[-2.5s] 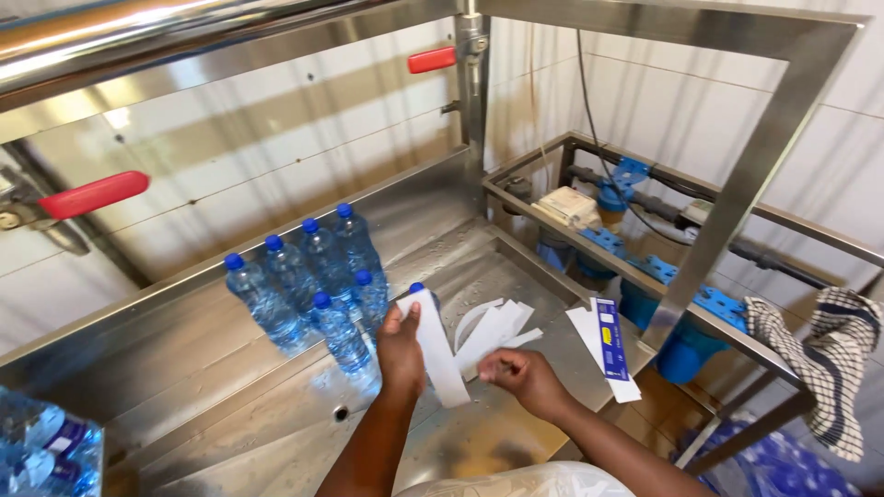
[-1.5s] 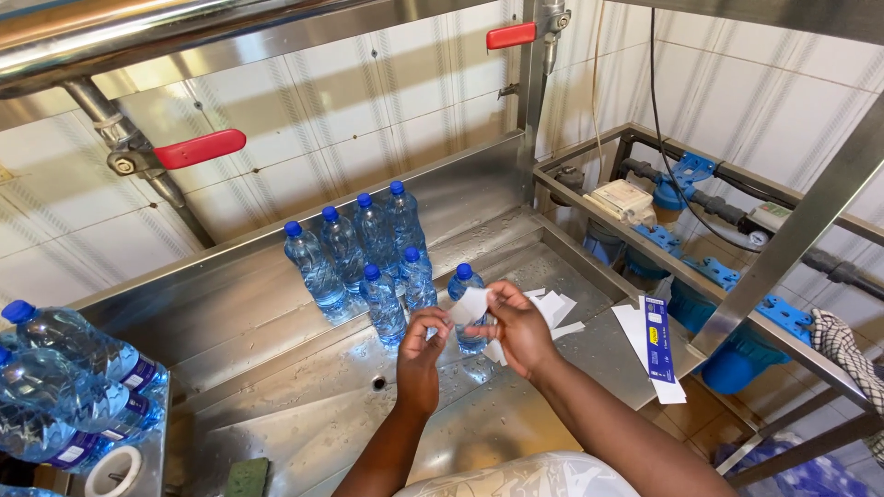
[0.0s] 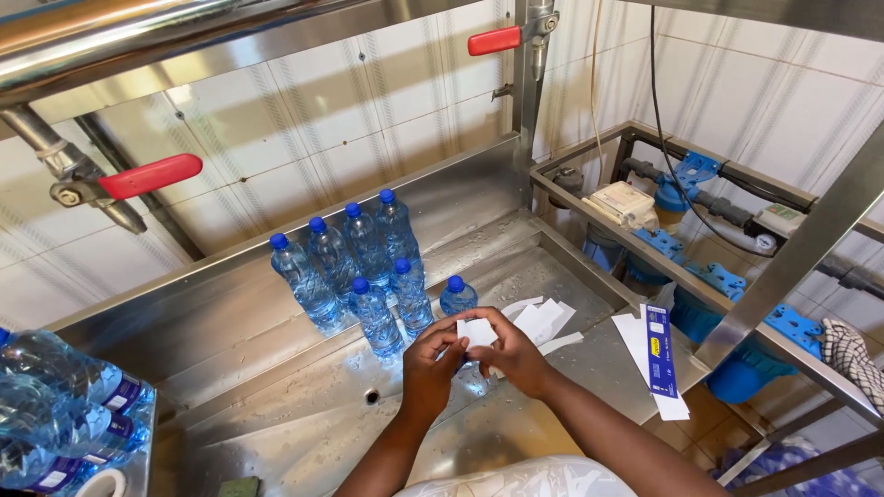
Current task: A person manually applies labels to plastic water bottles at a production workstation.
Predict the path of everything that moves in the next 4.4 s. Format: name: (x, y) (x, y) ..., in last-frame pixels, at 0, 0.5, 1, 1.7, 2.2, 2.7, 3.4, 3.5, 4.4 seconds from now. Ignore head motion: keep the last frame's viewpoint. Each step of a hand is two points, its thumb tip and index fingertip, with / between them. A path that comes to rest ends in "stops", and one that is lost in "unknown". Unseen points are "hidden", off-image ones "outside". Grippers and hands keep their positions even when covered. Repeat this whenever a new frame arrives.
clear water bottle with blue cap: (461, 312) (461, 312) (461, 312) (459, 312) (424, 309) (392, 312) (413, 309) (416, 310) (408, 325)
purple bottle label: (477, 334) (405, 340) (435, 368) (552, 289) (502, 353) (432, 365) (441, 360) (442, 360) (455, 373)
white label backing strip: hidden (496, 323) (522, 331) (522, 331) hidden hidden hidden hidden hidden
left hand: (464, 337)/(472, 342) (383, 333)/(391, 336) (446, 327)/(441, 348) (483, 322)/(453, 314) (417, 282)/(422, 287) (373, 285)/(398, 280) (393, 281)/(431, 275) (393, 281)/(432, 275) (396, 297)/(398, 286)
right hand: (472, 341)/(462, 322) (542, 315)/(536, 312) (450, 350)/(449, 329) (603, 282)/(601, 277) (565, 325)/(564, 311) (490, 324)/(490, 316) (502, 323)/(503, 317) (502, 324)/(504, 318) (455, 314)/(421, 338)

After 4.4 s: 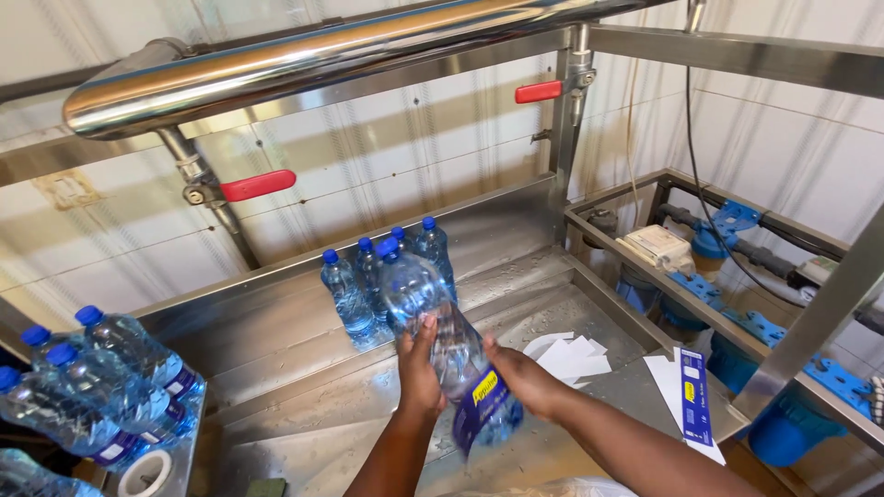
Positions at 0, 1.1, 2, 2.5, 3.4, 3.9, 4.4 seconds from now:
clear water bottle with blue cap: (445, 338) (364, 389) outside outside hidden hidden hidden
purple bottle label: (482, 396) (392, 431) outside hidden hidden hidden hidden
purple bottle label: (693, 395) (693, 395) (693, 395) (693, 395) (678, 389) (563, 347) (492, 386)
left hand: (431, 318)/(433, 310) (368, 351)/(333, 360) (160, 468)/outside (117, 491)/outside (526, 370)/(529, 372) (522, 327)/(526, 332) (481, 346)/(483, 345)
right hand: (486, 337)/(451, 360) (380, 352)/(379, 377) (305, 455)/(309, 416) (403, 422)/(400, 412) (677, 433)/(688, 432) (578, 388)/(576, 395) (505, 346)/(497, 349)

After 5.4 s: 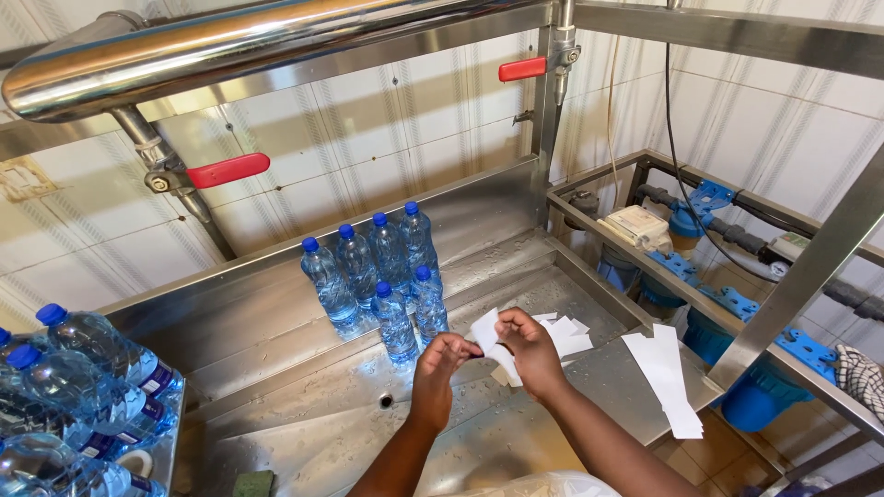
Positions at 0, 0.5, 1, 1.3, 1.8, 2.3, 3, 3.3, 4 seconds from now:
purple bottle label: (493, 345) (415, 357) (470, 343) (456, 334) (464, 335) (436, 301) (464, 357) (434, 347) (483, 326)
white label backing strip: hidden hidden hidden (494, 342) (538, 340) stops
left hand: (460, 345)/(468, 345) (471, 351)/(473, 350) (463, 350)/(464, 358) (427, 343)/(433, 347) (431, 397)/(435, 368) (442, 376)/(439, 357) (465, 397)/(430, 363) (424, 361)/(393, 351) (423, 346)/(387, 333)
right hand: (493, 324)/(492, 330) (464, 351)/(451, 320) (472, 338)/(480, 351) (532, 333)/(530, 333) (504, 310)/(493, 324) (475, 332)/(447, 350) (485, 416)/(478, 400) (481, 391)/(481, 382) (542, 330)/(544, 328)

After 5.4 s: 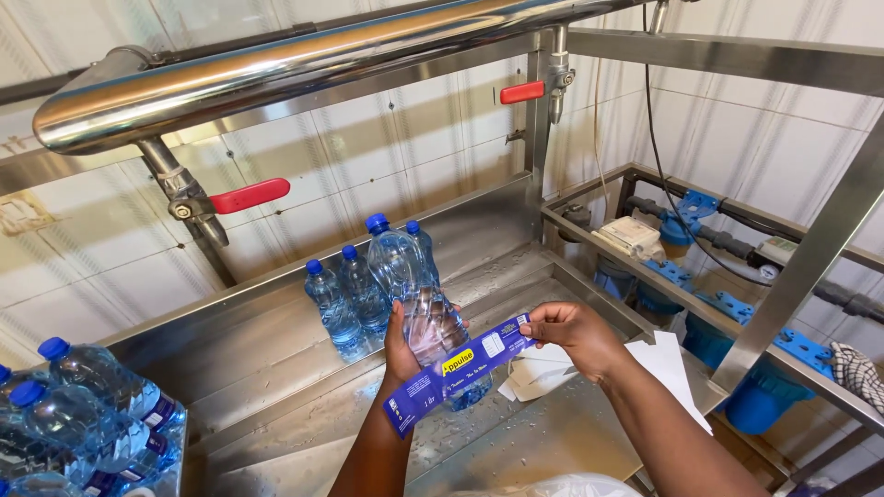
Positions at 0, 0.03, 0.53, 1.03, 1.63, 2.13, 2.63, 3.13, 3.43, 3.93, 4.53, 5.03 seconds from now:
clear water bottle with blue cap: (425, 312) (425, 312) (423, 318) (418, 326) (402, 328) (435, 344) (431, 357) (390, 388) (391, 385) outside outside outside
purple bottle label: (459, 369) (458, 369) (453, 371) (440, 383) (450, 369) (461, 408) (459, 397) (429, 431) (411, 450) hidden hidden hidden
left hand: (395, 306)/(451, 304) (395, 305)/(451, 304) (391, 310)/(446, 307) (384, 319)/(438, 306) (386, 325)/(400, 312) (415, 337)/(428, 319) (409, 337)/(390, 325) (400, 361)/(337, 361) (410, 391)/(348, 349) outside outside outside
right hand: (524, 332)/(522, 331) (523, 332)/(522, 331) (515, 330)/(514, 332) (497, 334)/(499, 339) (474, 344)/(455, 326) (465, 329)/(417, 353) (440, 328)/(411, 346) (410, 356)/(402, 372) (396, 360)/(380, 374) (281, 471)/(275, 451) (380, 395)/(374, 401) (508, 376)/(501, 376)

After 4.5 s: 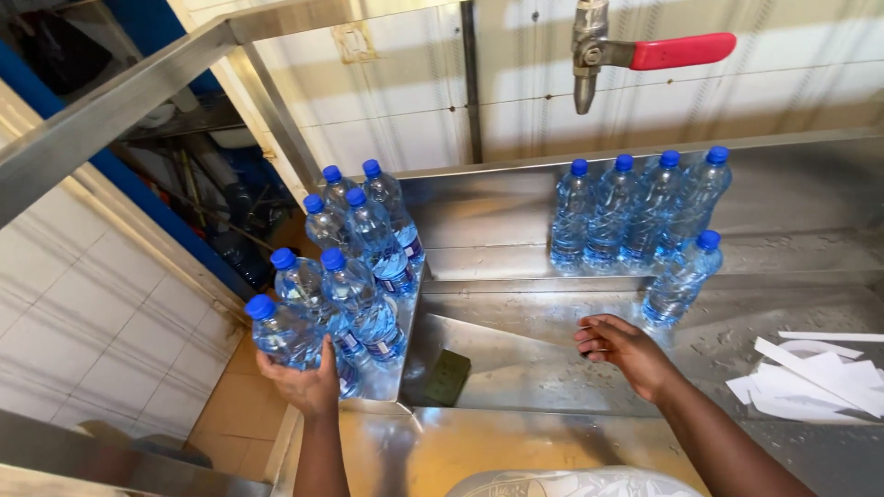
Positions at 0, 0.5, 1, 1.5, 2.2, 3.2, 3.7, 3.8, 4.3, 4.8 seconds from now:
clear water bottle with blue cap: (298, 344) (316, 320) hidden hidden hidden hidden hidden hidden hidden hidden
purple bottle label: hidden hidden hidden hidden outside outside outside outside (849, 393) (830, 401)
left hand: (325, 338)/(258, 350) (363, 340)/(327, 360) (784, 398)/(777, 395) (880, 417)/(873, 420) outside outside outside outside (871, 367)/(881, 380) (826, 375)/(816, 371)
right hand: (593, 323)/(580, 324) (746, 374)/(734, 370) outside outside outside outside outside outside outside (862, 394)/(845, 392)

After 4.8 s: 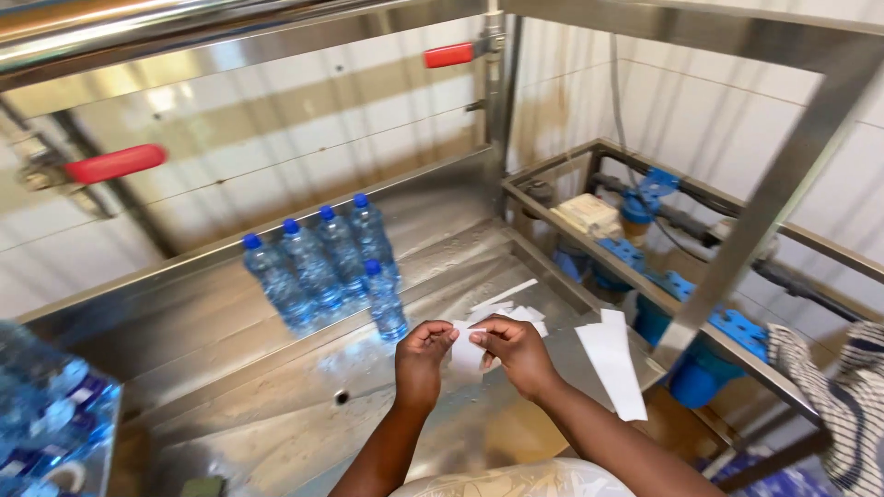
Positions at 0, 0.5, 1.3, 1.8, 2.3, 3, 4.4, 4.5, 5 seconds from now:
clear water bottle with blue cap: (279, 283) (279, 283) (279, 283) (279, 283) (279, 283) (279, 283) (327, 324) (340, 318) (354, 318)
purple bottle label: (467, 349) (389, 352) (386, 360) (416, 377) (376, 387) (367, 377) (367, 393) (371, 384) (383, 379)
white label backing strip: hidden hidden hidden (418, 355) (484, 333) (474, 325) hidden hidden hidden
left hand: (456, 333)/(454, 332) (380, 357)/(379, 348) (383, 368)/(387, 362) (388, 387)/(387, 379) (349, 344)/(350, 356) (346, 340)/(337, 335) (303, 317)/(344, 303) (314, 311)/(356, 299) (330, 307)/(369, 298)
right hand: (471, 336)/(469, 339) (391, 348)/(391, 351) (369, 362)/(362, 347) (452, 323)/(451, 323) (503, 309)/(524, 300) (384, 351)/(388, 352) (422, 343)/(419, 343) (429, 340)/(427, 340) (443, 337)/(443, 337)

